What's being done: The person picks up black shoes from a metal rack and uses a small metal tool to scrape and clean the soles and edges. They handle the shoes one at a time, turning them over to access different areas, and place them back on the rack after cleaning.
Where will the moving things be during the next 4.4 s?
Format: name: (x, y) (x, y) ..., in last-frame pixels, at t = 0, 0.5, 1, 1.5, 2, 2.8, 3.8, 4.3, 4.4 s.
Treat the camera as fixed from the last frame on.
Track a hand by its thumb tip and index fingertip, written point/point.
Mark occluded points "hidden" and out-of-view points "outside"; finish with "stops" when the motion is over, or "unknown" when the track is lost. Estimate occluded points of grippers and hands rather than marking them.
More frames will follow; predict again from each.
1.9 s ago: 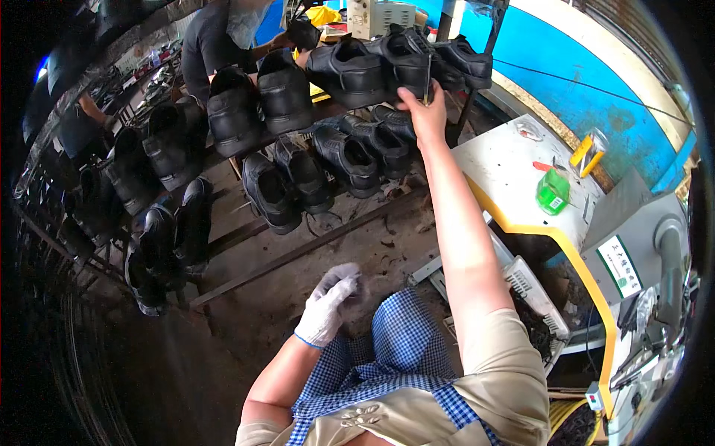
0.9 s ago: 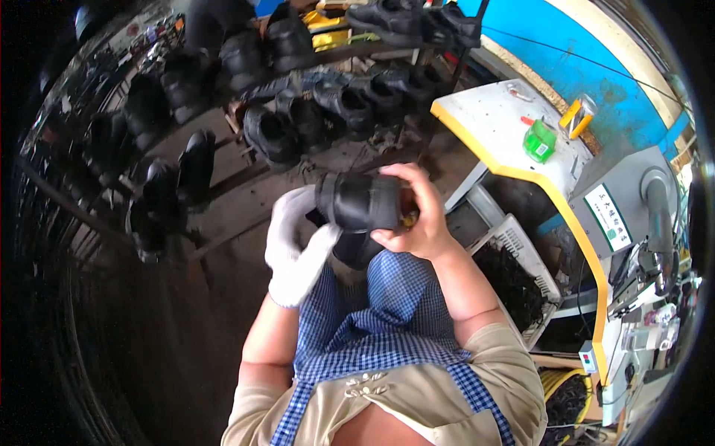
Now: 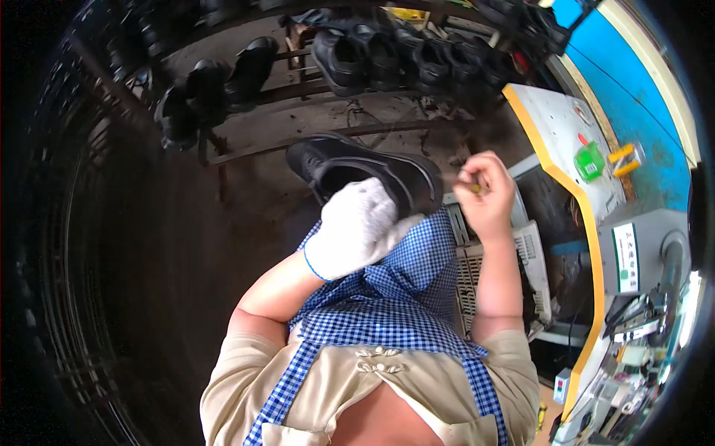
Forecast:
small metal scraping knife with yellow handle: (465, 185) (440, 201) (432, 195) (430, 186) (430, 187) (430, 188) (475, 66) (490, 15) (482, 22)
black leather shoe: (369, 173) (391, 187) (405, 177) (400, 175) (394, 179) (350, 196) (429, 107) outside outside
left hand: (412, 221)/(414, 197) (386, 190)/(392, 175) (387, 180)/(399, 173) (392, 184)/(400, 176) (421, 216)/(424, 199) (368, 184)/(346, 134) (369, 40)/(370, 31) outside outside
right hand: (458, 177)/(466, 173) (438, 213)/(445, 186) (453, 227)/(444, 201) (448, 226)/(442, 193) (435, 207)/(436, 185) (422, 200)/(420, 204) (441, 216)/(460, 167) (460, 8)/(480, 11) (453, 17)/(472, 19)

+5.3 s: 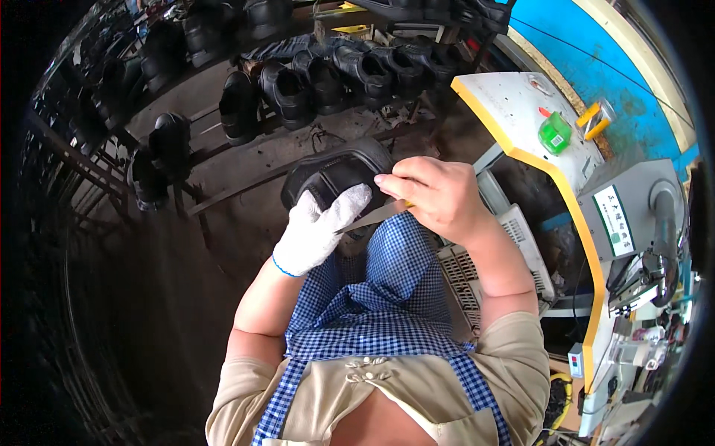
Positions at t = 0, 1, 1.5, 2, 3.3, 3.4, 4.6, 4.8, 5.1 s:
small metal scraping knife with yellow handle: (380, 214) (377, 231) (416, 171) hidden (384, 64) (391, 70) (339, 178) (323, 175) (319, 178)
black leather shoe: (337, 178) (325, 206) (353, 225) (332, 197) (346, 3) stops
black leather shoe: (268, 13) hidden hidden hidden (300, 22) (306, 20) (289, 186) (276, 187) (273, 190)
left hand: (358, 193)/(366, 177) (356, 223)/(364, 207) (354, 232)/(363, 217) (351, 274)/(343, 232) (306, 14)/(288, 11) (302, 19)/(293, 17) (308, 190)/(312, 173) (306, 190)/(307, 176) (308, 193)/(304, 177)
right hand: (392, 191)/(385, 182) (383, 208)/(384, 196) (395, 189)/(384, 186) (399, 215)/(360, 213) (366, 63)/(353, 54) (363, 79)/(359, 60) (359, 192)/(354, 173) (355, 211)/(339, 186) (347, 216)/(330, 189)

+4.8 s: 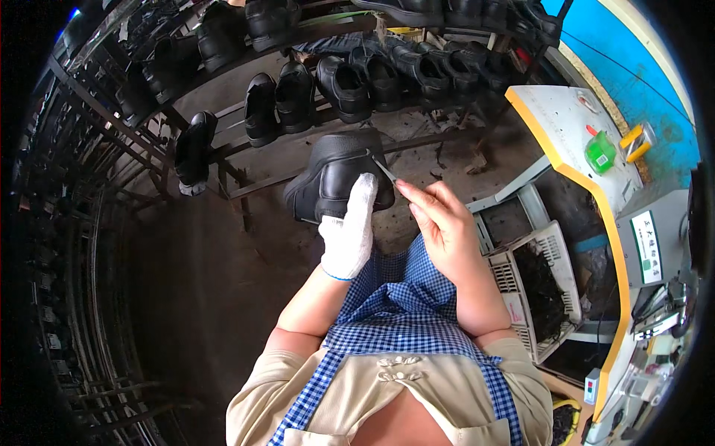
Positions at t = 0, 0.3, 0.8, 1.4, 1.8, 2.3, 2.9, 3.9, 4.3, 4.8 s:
small metal scraping knife with yellow handle: (385, 171) (382, 173) (379, 137) hidden hidden hidden (374, 118) (359, 164) (350, 170) (362, 124)
black leather shoe: (341, 176) (337, 179) (342, 192) (347, 175) (401, 179) (360, 40) (339, 6) stops
black leather shoe: (273, 21) (273, 21) (273, 21) (273, 21) (273, 21) (273, 21) (305, 59) (314, 169) (306, 175) (328, 186)
left hand: (368, 183)/(368, 170) (368, 187)/(365, 171) (385, 193)/(378, 173) (402, 238)/(407, 215) (421, 285)/(425, 268) (273, 36)/(250, 8) (290, 63)/(289, 67) (344, 185)/(335, 166) (340, 185)/(330, 165) (358, 197)/(352, 176)
right hand: (413, 209)/(402, 182) (405, 213)/(393, 185) (396, 187)/(391, 155) (414, 219)/(409, 188) (435, 203)/(400, 195) (418, 79)/(366, 94) (342, 125)/(365, 78) (390, 206)/(371, 176) (376, 215)/(357, 180) (376, 167)/(368, 135)

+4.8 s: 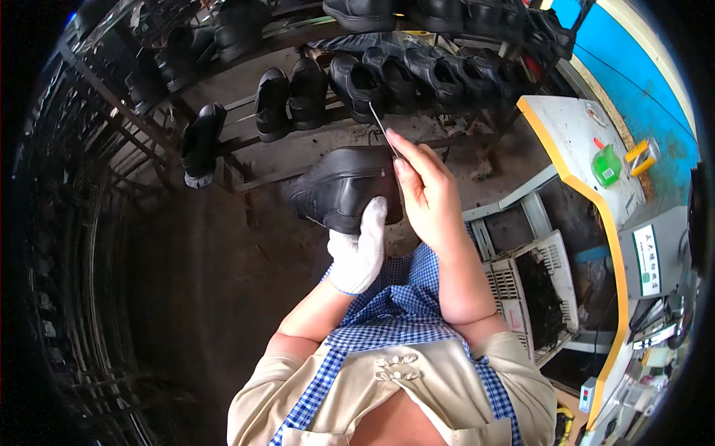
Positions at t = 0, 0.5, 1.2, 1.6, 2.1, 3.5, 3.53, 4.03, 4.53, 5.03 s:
small metal scraping knife with yellow handle: (382, 127) (395, 222) hidden hidden (297, 73) hidden hidden hidden hidden (262, 222)
black leather shoe: (344, 187) (362, 192) (368, 174) (353, 117) (284, 19) stops
black leather shoe: (241, 28) (241, 28) (241, 28) (241, 28) (230, 26) (319, 206) (314, 199) (234, 45) stops
black leather shoe: (185, 55) (185, 55) (185, 55) (185, 55) (185, 55) (185, 55) (185, 55) (182, 49) (203, 142) (239, 220)
left hand: (375, 200)/(369, 178) (381, 215)/(387, 194) (409, 264)/(409, 252) (376, 242)/(385, 224) (240, 12)/(225, 9) (268, 191)/(252, 163) (258, 184)/(246, 156) (187, 50)/(172, 42) (160, 178)/(165, 167) (235, 230)/(238, 209)
right hand: (394, 171)/(389, 139) (401, 188)/(399, 179) (425, 206)/(386, 204) (407, 158)/(364, 162) (319, 35)/(285, 47) (353, 250)/(343, 229) (349, 245)/(340, 224) (277, 56)/(234, 82) (233, 184)/(240, 127) (272, 215)/(246, 204)

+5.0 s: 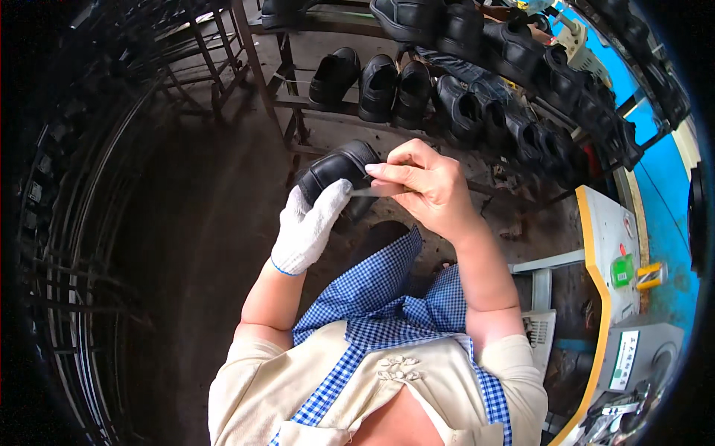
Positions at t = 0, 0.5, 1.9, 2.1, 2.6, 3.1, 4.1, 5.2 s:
small metal scraping knife with yellow handle: (374, 192) (394, 200) hidden (429, 203) (385, 188) (388, 159) hidden hidden
black leather shoe: (341, 178) (347, 191) (347, 190) (352, 190) (350, 180) (343, 189) (391, 190) outside
left hand: (344, 186)/(352, 168) (359, 194)/(368, 178) (365, 206)/(365, 183) (364, 203)/(368, 182) (358, 190)/(358, 173) (380, 198)/(376, 177) (421, 275)/(432, 266) (277, 5)/outside
right hand: (382, 190)/(372, 168) (393, 181)/(396, 170) (409, 201)/(409, 187) (411, 205)/(411, 185) (412, 231)/(398, 197) (393, 207)/(395, 166) (420, 223)/(395, 223) (356, 35)/(336, 44)

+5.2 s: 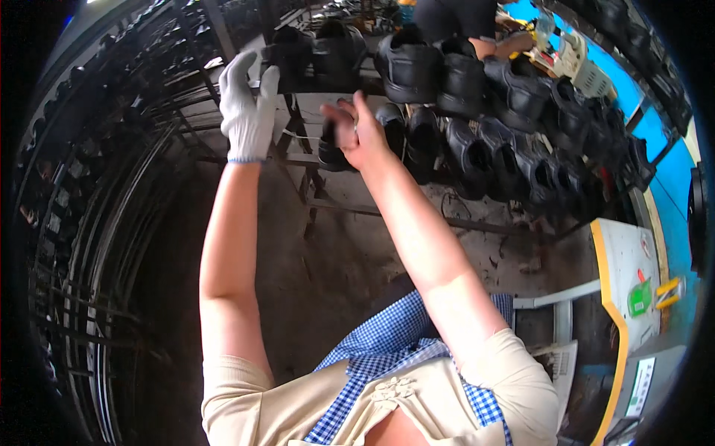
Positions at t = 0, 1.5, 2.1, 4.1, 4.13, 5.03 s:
black leather shoe: hidden (592, 203) (590, 222) (551, 301) (552, 297) (559, 277)
left hand: (271, 72)/(251, 54) (475, 295)/(473, 291) (472, 301)/(469, 297) (325, 205)/(330, 202) (320, 209)/(325, 206) (223, 285)/(231, 275)
right hand: (358, 93)/(339, 102) (583, 215)/(593, 220) (584, 248)/(586, 252) (548, 334)/(544, 330) (548, 332)/(545, 328) (558, 318)/(554, 313)

